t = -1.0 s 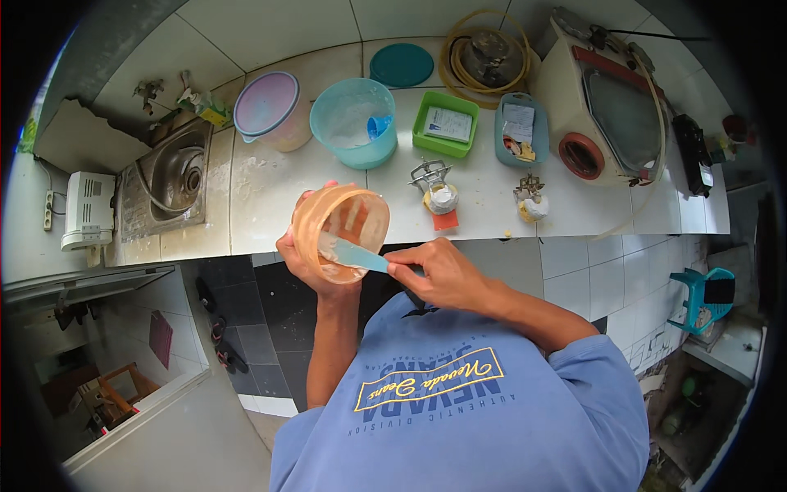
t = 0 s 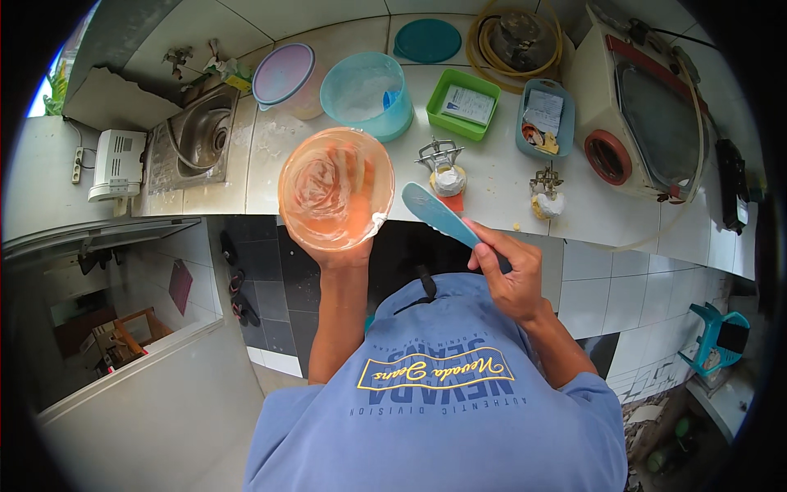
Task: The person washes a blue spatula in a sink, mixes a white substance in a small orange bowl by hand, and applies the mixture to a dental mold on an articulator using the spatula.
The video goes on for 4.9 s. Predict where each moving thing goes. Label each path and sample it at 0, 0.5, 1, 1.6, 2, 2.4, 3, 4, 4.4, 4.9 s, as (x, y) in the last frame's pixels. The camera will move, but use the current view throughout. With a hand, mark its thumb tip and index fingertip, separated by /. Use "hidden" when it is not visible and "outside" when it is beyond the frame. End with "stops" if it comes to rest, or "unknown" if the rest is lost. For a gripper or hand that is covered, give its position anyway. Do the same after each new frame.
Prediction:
translucent orange mixing bowl: (336, 189) (366, 214) (373, 202) (361, 223) (361, 233) (360, 237) (365, 245) (307, 235) (295, 238) (300, 240)
blue plastic spatula: (453, 226) (460, 230) (438, 261) (487, 199) (478, 193) (483, 190) (474, 205) (461, 215) (461, 225) (475, 218)
left hand: (279, 193)/(304, 153) (308, 204)/(340, 161) (328, 204)/(343, 172) (323, 221)/(334, 199) (321, 231)/(336, 207) (319, 238)/(335, 214) (324, 245)/(338, 221) (270, 229)/(291, 209) (262, 231)/(281, 213) (267, 233)/(285, 218)
right hand: (472, 254)/(466, 221) (480, 249)/(473, 230) (462, 263)/(444, 261) (494, 212)/(491, 200) (490, 208)/(485, 192) (496, 204)/(490, 190) (486, 223)/(483, 204) (457, 235)/(466, 221) (459, 239)/(466, 225) (474, 237)/(478, 219)

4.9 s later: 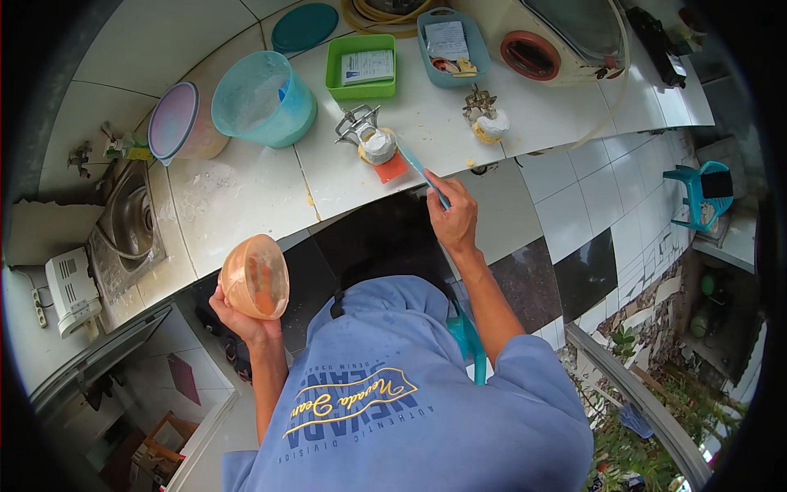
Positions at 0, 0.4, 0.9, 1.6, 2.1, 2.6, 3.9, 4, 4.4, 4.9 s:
translucent orange mixing bowl: (255, 278) (263, 274) (276, 232) (279, 219) (238, 244) (239, 243) (242, 252) (244, 250) (251, 259) (276, 244)
blue plastic spatula: (423, 172) (414, 179) (365, 259) (363, 271) (419, 180) (407, 174) (398, 177) (385, 184) (362, 199) (283, 266)
left hand: (219, 286)/(230, 262) (226, 283)/(239, 256) (234, 238)/(255, 207) (219, 234)/(242, 184) (198, 260)/(212, 220) (200, 256)/(217, 219) (207, 264)/(221, 231) (211, 262)/(224, 230) (225, 265)/(237, 241) (251, 247)/(266, 225)
right hand: (431, 192)/(427, 172) (424, 200)/(423, 178) (388, 270)/(374, 252) (395, 271)/(377, 253) (422, 199)/(422, 186) (408, 196)/(413, 179) (381, 206)/(394, 182) (370, 210)/(389, 183) (342, 226)/(366, 194) (287, 273)/(278, 253)

